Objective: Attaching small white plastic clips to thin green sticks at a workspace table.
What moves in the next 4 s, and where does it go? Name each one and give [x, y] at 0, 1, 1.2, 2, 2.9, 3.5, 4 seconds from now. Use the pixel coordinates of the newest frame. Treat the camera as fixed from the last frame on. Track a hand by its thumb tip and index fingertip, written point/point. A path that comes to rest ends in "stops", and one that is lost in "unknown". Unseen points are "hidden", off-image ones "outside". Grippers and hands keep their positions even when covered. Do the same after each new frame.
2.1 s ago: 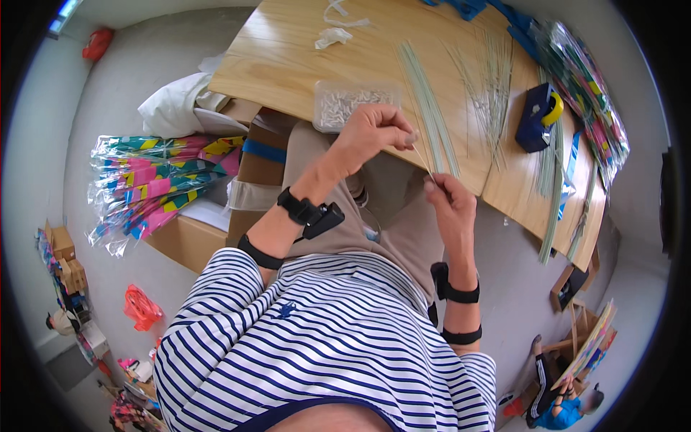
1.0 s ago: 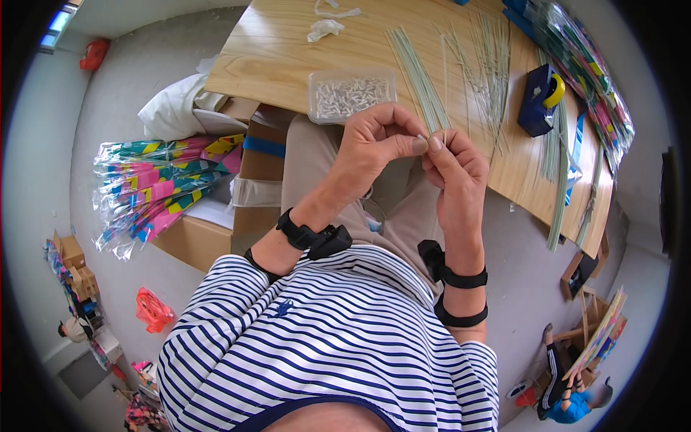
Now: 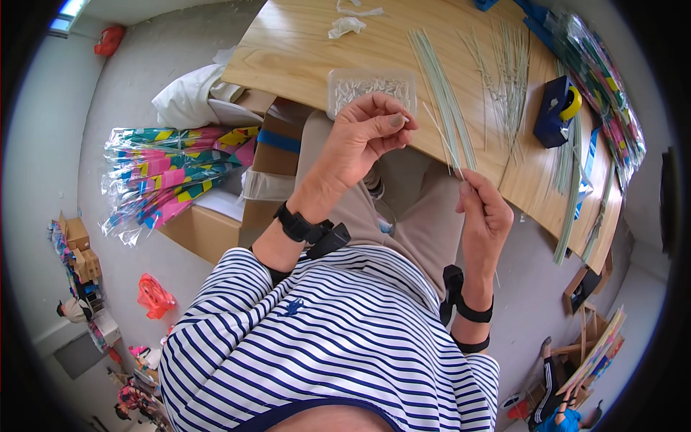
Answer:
thin green stick: [464, 181] [450, 176] [461, 172] [452, 200] [432, 177] [486, 118] hidden
small white plastic clip: [406, 119] [424, 162] [410, 146] [392, 134] [414, 156] hidden hidden
left hand: [399, 118]/[401, 111] [416, 157]/[420, 150] [405, 150]/[414, 139] [385, 137]/[392, 127] [407, 159]/[410, 149] [392, 111]/[392, 104] [390, 105]/[391, 105]
right hand: [466, 185]/[463, 172] [440, 162]/[437, 159] [457, 174]/[454, 157] [447, 198]/[442, 182] [433, 179]/[436, 171] [480, 121]/[480, 122] [460, 111]/[462, 112]

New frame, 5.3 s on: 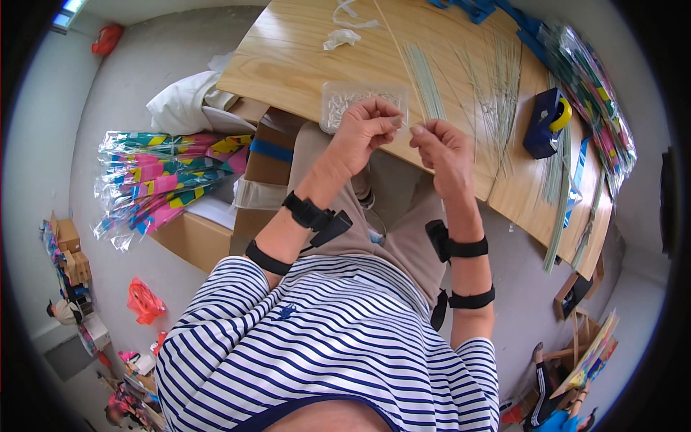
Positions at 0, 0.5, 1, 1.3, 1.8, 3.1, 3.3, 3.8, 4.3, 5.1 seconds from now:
thin green stick: [421, 138] [418, 147] [445, 206] [448, 188] [466, 203] [455, 202] [453, 207] [442, 186] [461, 178] [453, 205]
small white plastic clip: [403, 120] [416, 157] [385, 118] [422, 162] [448, 177] [408, 143] [408, 145] [430, 185] [440, 184] [404, 144]
left hand: [395, 117]/[393, 114] [409, 160]/[413, 150] [379, 121]/[386, 110] [415, 164]/[424, 148] [424, 178]/[430, 161] [403, 149]/[404, 136] [403, 152]/[403, 138] [424, 187]/[427, 171] [428, 193]/[434, 175] [400, 145]/[404, 136]
right hand: [421, 127]/[419, 130] [422, 160]/[424, 162] [446, 214]/[448, 213] [447, 191]/[447, 190] [459, 179]/[452, 177] [455, 212]/[455, 193] [453, 213]/[452, 198] [440, 189]/[440, 187] [453, 184]/[446, 186] [447, 209]/[449, 180]

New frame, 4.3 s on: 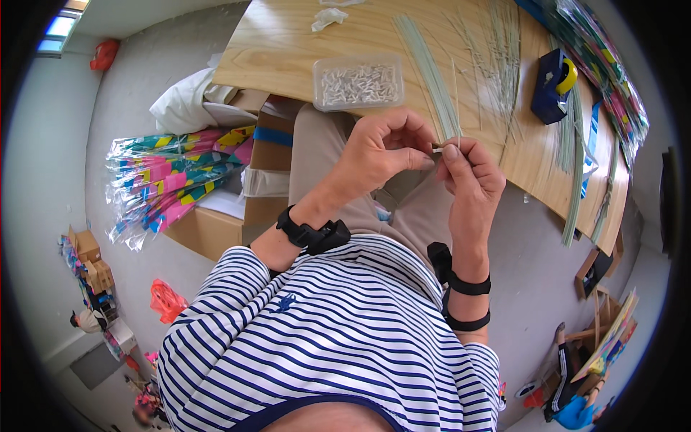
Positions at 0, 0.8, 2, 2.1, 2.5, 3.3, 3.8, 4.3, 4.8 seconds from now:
thin green stick: [459, 143] [455, 173] [448, 185] [449, 185] [446, 180] [445, 149] [476, 84] hidden hidden
small white plastic clip: [437, 150] [395, 112] [403, 126] [403, 127] [424, 157] hidden hidden hidden hidden
left hand: [426, 161]/[429, 141] [390, 113]/[394, 104] [397, 127]/[399, 117] [397, 129]/[397, 121] [417, 158]/[419, 151] [407, 123]/[408, 117] [378, 94]/[377, 92] [372, 83]/[373, 82] [407, 119]/[406, 114]
right hand: [451, 149]/[444, 152] [449, 178]/[448, 146] [440, 183]/[436, 163] [441, 183]/[438, 165] [433, 172]/[432, 154] [447, 148]/[446, 149] [470, 89]/[475, 88] [459, 92]/[459, 92] [420, 116]/[420, 120]

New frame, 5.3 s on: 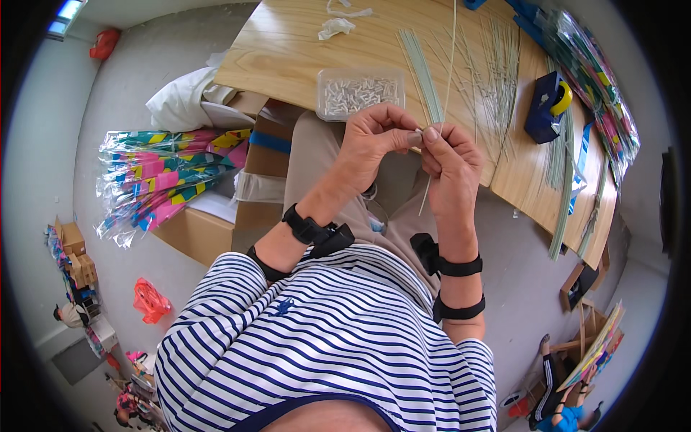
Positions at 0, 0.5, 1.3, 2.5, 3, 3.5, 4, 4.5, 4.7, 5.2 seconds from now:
thin green stick: [446, 112] [445, 173] [457, 196] [460, 199] [461, 201] [465, 207] [449, 201] [431, 183] [425, 170] [434, 159]
small white plastic clip: [419, 132] [370, 79] [400, 126] [405, 132] [405, 135] [404, 137] [406, 142] [416, 163] [386, 124] hidden
left hand: [414, 136]/[413, 126] [369, 79]/[370, 76] [399, 126]/[397, 124] [402, 135]/[401, 129] [402, 138]/[401, 132] [401, 138]/[400, 133] [401, 145]/[404, 134] [407, 158]/[411, 138] [381, 126]/[382, 108] [410, 137]/[408, 122]
right hand: [433, 131]/[428, 135] [445, 176]/[448, 180] [445, 181]/[443, 167] [447, 186]/[443, 170] [445, 190]/[441, 171] [443, 190]/[442, 171] [437, 188]/[435, 177] [422, 172]/[425, 165] [436, 184]/[438, 179] [434, 150]/[433, 149]

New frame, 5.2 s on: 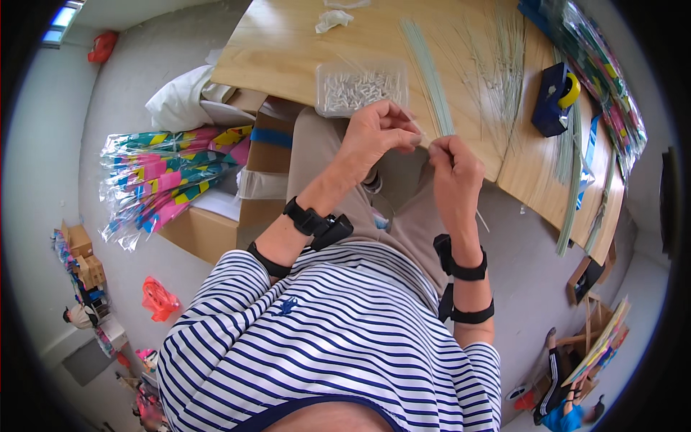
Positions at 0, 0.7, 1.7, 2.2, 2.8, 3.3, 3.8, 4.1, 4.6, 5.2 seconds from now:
thin green stick: hidden hidden [445, 166] [450, 178] [447, 178] [447, 162] [435, 149] [450, 163] [454, 191] [458, 194]
small white plastic clip: hidden hidden hidden hidden hidden [399, 106] [430, 149] [426, 155] [391, 119] [389, 118]
left hand: [414, 134]/[412, 119] [378, 104]/[379, 103] [407, 108]/[409, 107] [384, 96]/[382, 93] [374, 85]/[374, 82] [390, 101]/[389, 95] [422, 148]/[422, 142] [421, 156]/[426, 147] [387, 122]/[393, 115] [382, 118]/[389, 111]
right hand: [439, 147]/[438, 146] [443, 100]/[446, 102] [452, 175]/[450, 169] [456, 184]/[453, 180] [452, 184]/[449, 182] [448, 166]/[445, 165] [439, 157]/[438, 156] [444, 168]/[443, 155] [454, 199]/[452, 178] unknown

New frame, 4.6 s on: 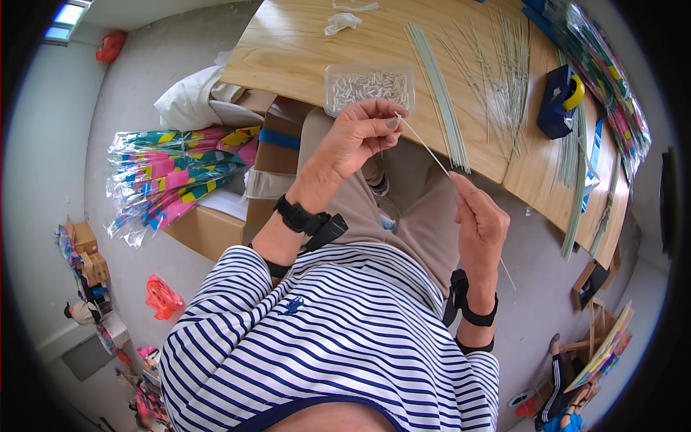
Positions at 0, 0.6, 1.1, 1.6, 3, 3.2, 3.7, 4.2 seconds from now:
thin green stick: [460, 189] [464, 192] [467, 194] [452, 195] [490, 111] [484, 102] hidden hidden
left hand: [394, 121]/[400, 114] [390, 117]/[396, 110] [388, 124]/[398, 118] [391, 120]/[394, 108] [399, 103]/[398, 98] [400, 100]/[398, 96] [389, 91]/[385, 91] [386, 113]/[384, 113]

